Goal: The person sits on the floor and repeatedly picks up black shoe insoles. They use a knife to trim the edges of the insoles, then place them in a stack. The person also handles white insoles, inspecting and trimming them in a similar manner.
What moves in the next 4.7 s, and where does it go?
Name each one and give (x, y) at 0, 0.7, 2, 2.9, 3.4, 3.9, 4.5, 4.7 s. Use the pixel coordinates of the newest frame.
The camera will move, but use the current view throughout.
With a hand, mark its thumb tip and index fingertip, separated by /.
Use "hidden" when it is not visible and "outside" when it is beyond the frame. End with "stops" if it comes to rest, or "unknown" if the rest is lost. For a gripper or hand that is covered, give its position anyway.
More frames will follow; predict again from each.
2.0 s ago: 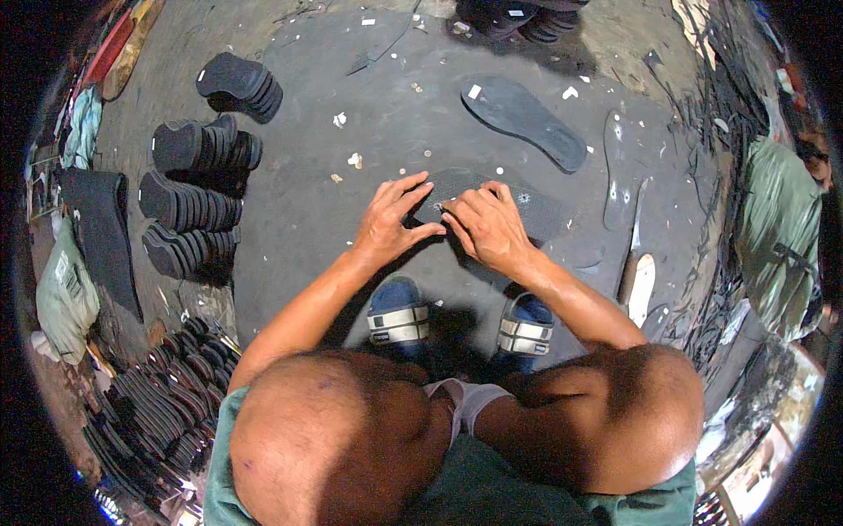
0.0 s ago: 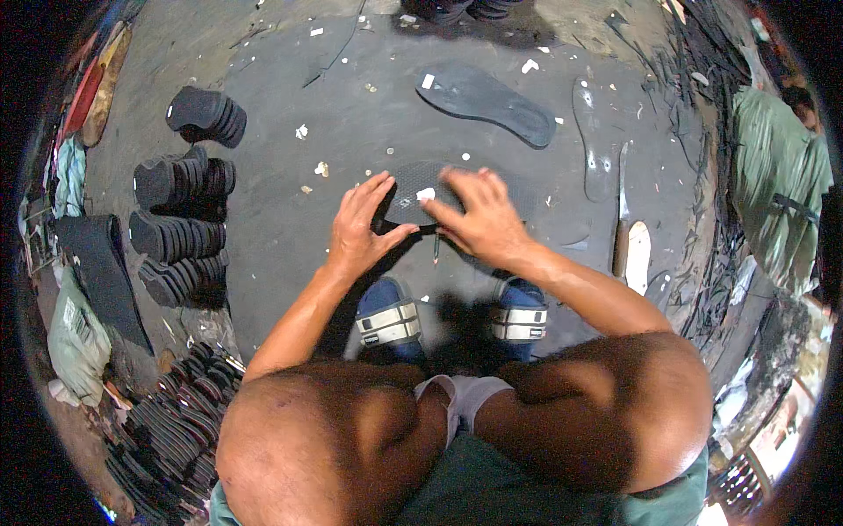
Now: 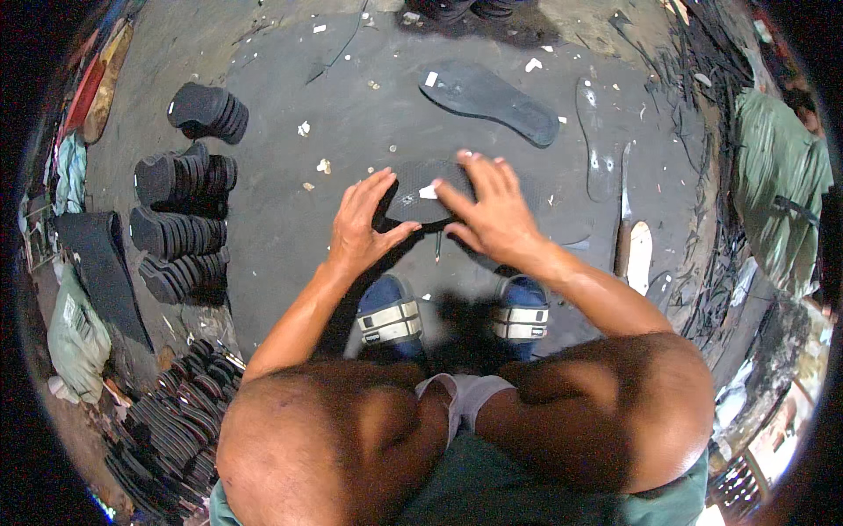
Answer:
black textured sole template: (445, 195) (456, 176) (461, 187) stops
short green pencil: (439, 245) (439, 245) (444, 226) (516, 163) (509, 196) (496, 208) (502, 180) (497, 168)
black insole: hidden (438, 207) (494, 88) stops
left hand: (413, 227)/(393, 176) (409, 220)/(374, 159) (409, 217)/(400, 179) unknown
right hand: (456, 223)/(439, 181) (486, 206)/(473, 162) (452, 262)/(448, 252) (508, 210)/(506, 168) (514, 209)/(508, 189) (500, 219)/(499, 206) (502, 187)/(502, 177) (496, 180)/(500, 174)

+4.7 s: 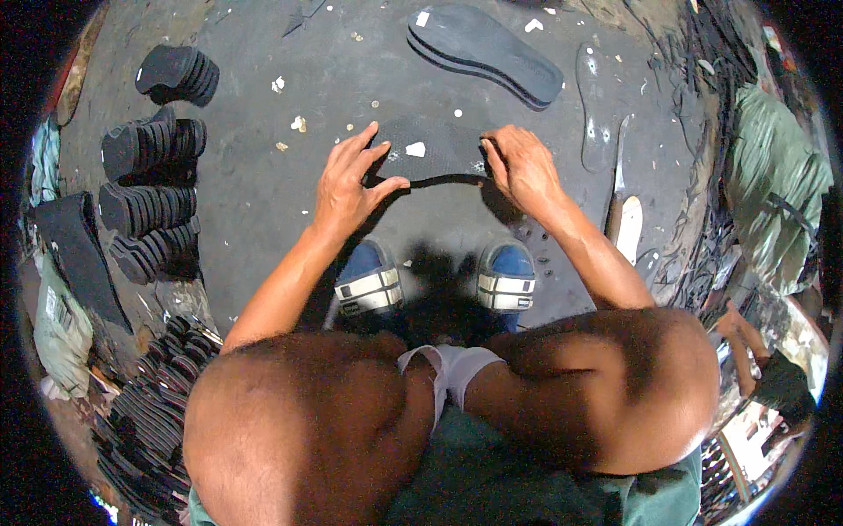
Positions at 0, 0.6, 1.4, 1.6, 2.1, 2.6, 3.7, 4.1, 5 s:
black textured sole template: (445, 150) (454, 155) (440, 153) (471, 43) (440, 154) (440, 153) (445, 149) (444, 150) (462, 153)
short green pencil: (486, 137) (398, 165) (469, 122) (523, 37) (476, 126) (504, 133) (494, 143) (480, 140) (472, 127)
black insole: hidden hidden hidden (461, 69) (483, 47) stops
right hand: (483, 149)/(487, 143) (404, 173)/(401, 160) (467, 178)/(460, 131) (495, 82)/(507, 37) (466, 181)/(462, 133) (491, 174)/(492, 135) (495, 154)/(493, 144) (483, 149)/(483, 140) (402, 176)/(400, 167)

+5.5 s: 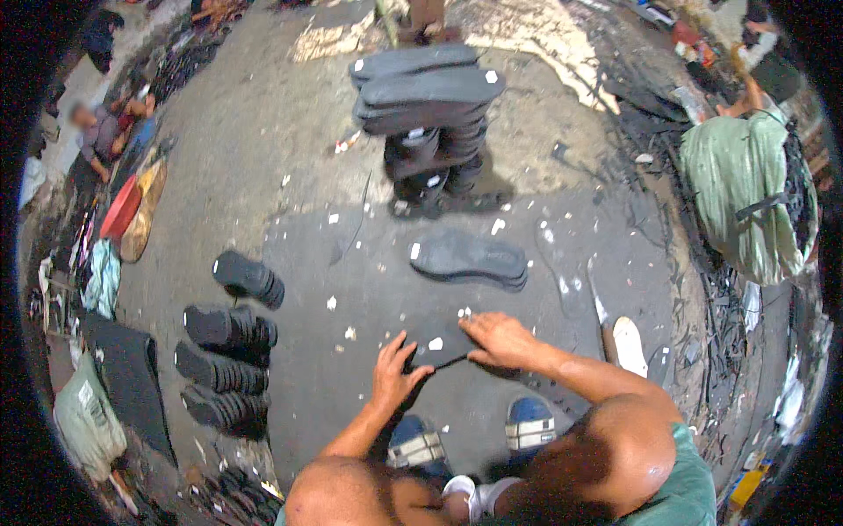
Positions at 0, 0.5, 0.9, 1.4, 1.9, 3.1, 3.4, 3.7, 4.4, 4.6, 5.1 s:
black textured sole template: (450, 341) (462, 253) (440, 345) (451, 343) (459, 339) (461, 335) (461, 337) (472, 335) (452, 339) (456, 291) (467, 249)
short green pencil: (468, 313) (485, 233) (458, 319) (477, 330) (496, 341) (486, 323) (458, 338) (429, 354) (467, 317) hidden hidden
stack of black insoles: (469, 267) (469, 267) (469, 267) (469, 267) (469, 267) (469, 267) (469, 267) (469, 267) (469, 267) (469, 267) (444, 272)
black insole: hidden (455, 273) (467, 249) (467, 249) (467, 249) (467, 249) (467, 249) (467, 249) (467, 249) (467, 249) hidden
black insole: hidden (460, 340) (427, 365) (448, 361) (463, 356) (464, 354) (461, 355) (459, 356) (455, 358) (453, 311) (451, 265)
left hand: (431, 371)/(412, 345) (426, 373)/(411, 342) (416, 374)/(404, 347) (417, 373)/(405, 348) (432, 368)/(418, 342) (434, 368)/(421, 341) (436, 368)/(423, 341) (434, 366)/(414, 335) (434, 369)/(415, 337) (423, 344)/(384, 320) (456, 258)/(468, 273)
right hand: (474, 357)/(463, 320) (482, 276)/(478, 238) (464, 360)/(453, 328) (491, 354)/(482, 324) (497, 348)/(496, 338) (487, 331)/(487, 325) (480, 338)/(476, 330) (432, 356)/(428, 349) (472, 350)/(461, 323) (481, 310)/(471, 271) (478, 266)/(482, 255)

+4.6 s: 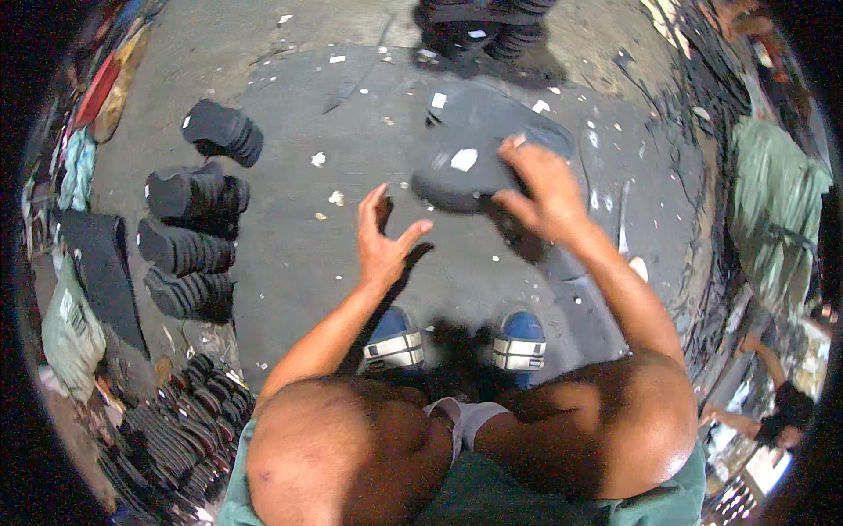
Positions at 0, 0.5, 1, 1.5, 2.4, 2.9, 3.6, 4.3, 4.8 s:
black textured sole template: (481, 168) (501, 123) (530, 157) (537, 165) (526, 144) (606, 203) (671, 287) stops
stack of black insoles: (501, 118) (471, 142) (365, 161) (189, 126) (183, 141) (206, 143) stops
black insole: (472, 192) (478, 137) hidden hidden hidden hidden hidden hidden hidden
bundle of black insoles: outside outside outside outside outside outside (492, 5) (470, 190) (468, 194)
white sole template: (636, 294) (636, 294) (636, 294) (636, 294) (636, 294) (636, 294) (624, 290) (529, 226) (487, 238)
left hand: (426, 223)/(383, 186) (489, 129)/(494, 151) (383, 177)/(322, 139) (184, 111)/(181, 134) (259, 136)/(230, 133) outside (314, 7)/(330, 9) (489, 219)/(446, 165) (431, 226)/(467, 197)
right hand: (504, 199)/(506, 149) (514, 147)/(515, 135) (532, 180)/(531, 167) (544, 187)/(546, 174) (533, 177)/(542, 158) (595, 229)/(628, 218) (616, 318)/(637, 305) (552, 242)/(553, 228) (486, 277)/(504, 205)

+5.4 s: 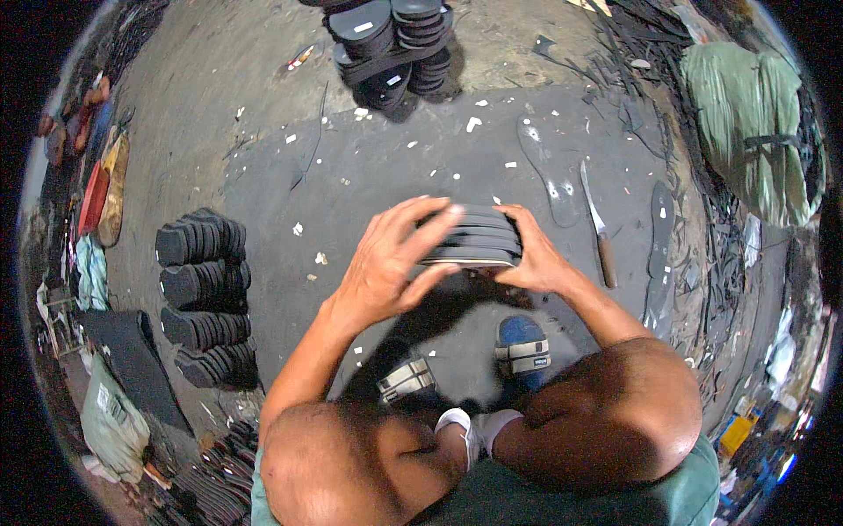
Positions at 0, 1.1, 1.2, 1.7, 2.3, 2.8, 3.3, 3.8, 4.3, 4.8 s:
short green pencil: hidden (511, 218) (506, 228) (495, 242) (481, 258) (486, 230) (436, 262) (448, 246) (458, 231) (468, 217)
bundle of black insoles: (472, 237) (449, 284) (452, 285) (456, 274) (455, 273) (455, 274) (449, 269) (443, 263) (437, 257) (445, 275)
white sole template: (468, 263) (447, 254) (447, 255) (450, 247) (447, 245) (443, 246) (441, 243) (450, 242) (418, 218) (431, 249)
black insole: hidden hidden hidden hidden hidden hidden hidden hidden (428, 246) (444, 164)
left hand: (447, 274)/(458, 212) (405, 294)/(395, 259) (404, 298)/(397, 266) (412, 288)/(396, 255) (418, 284)/(399, 251) (419, 284)/(401, 252) (420, 281)/(385, 232) (416, 282)/(382, 233) (420, 282)/(384, 239) (414, 284)/(391, 245)
right hand: (491, 275)/(493, 209) (502, 280)/(500, 225) (502, 278)/(497, 231) (509, 255)/(508, 223) (483, 269)/(483, 256) (485, 236)/(484, 226) (441, 273)/(436, 258) (410, 272)/(411, 265) (470, 233)/(457, 190) (475, 262)/(461, 222)

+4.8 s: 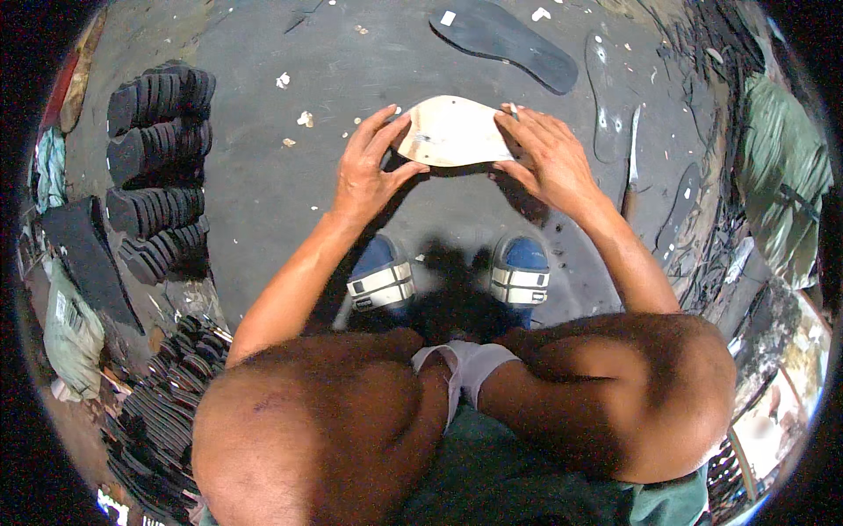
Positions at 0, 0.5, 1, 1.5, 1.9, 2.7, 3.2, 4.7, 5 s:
short green pencil: (512, 110) (518, 160) (518, 164) (530, 133) (524, 123) (505, 113) (493, 107) (526, 157) (528, 154)
bundle of black insoles: (458, 168) (476, 164) (478, 166) (475, 167) (471, 165) (527, 170) (463, 164) (480, 163) (479, 163)
white sole template: (458, 133) (479, 131) (481, 134) (475, 134) (470, 132) (498, 130) (457, 130) (482, 133) (480, 132)
right hand: (503, 165)/(502, 114) (528, 171)/(520, 147) (517, 170)/(515, 157) (529, 139)/(529, 126) (522, 131)/(522, 120) (424, 153)/(425, 141) (495, 153)/(486, 105) (526, 171)/(518, 152) (524, 164)/(525, 150)

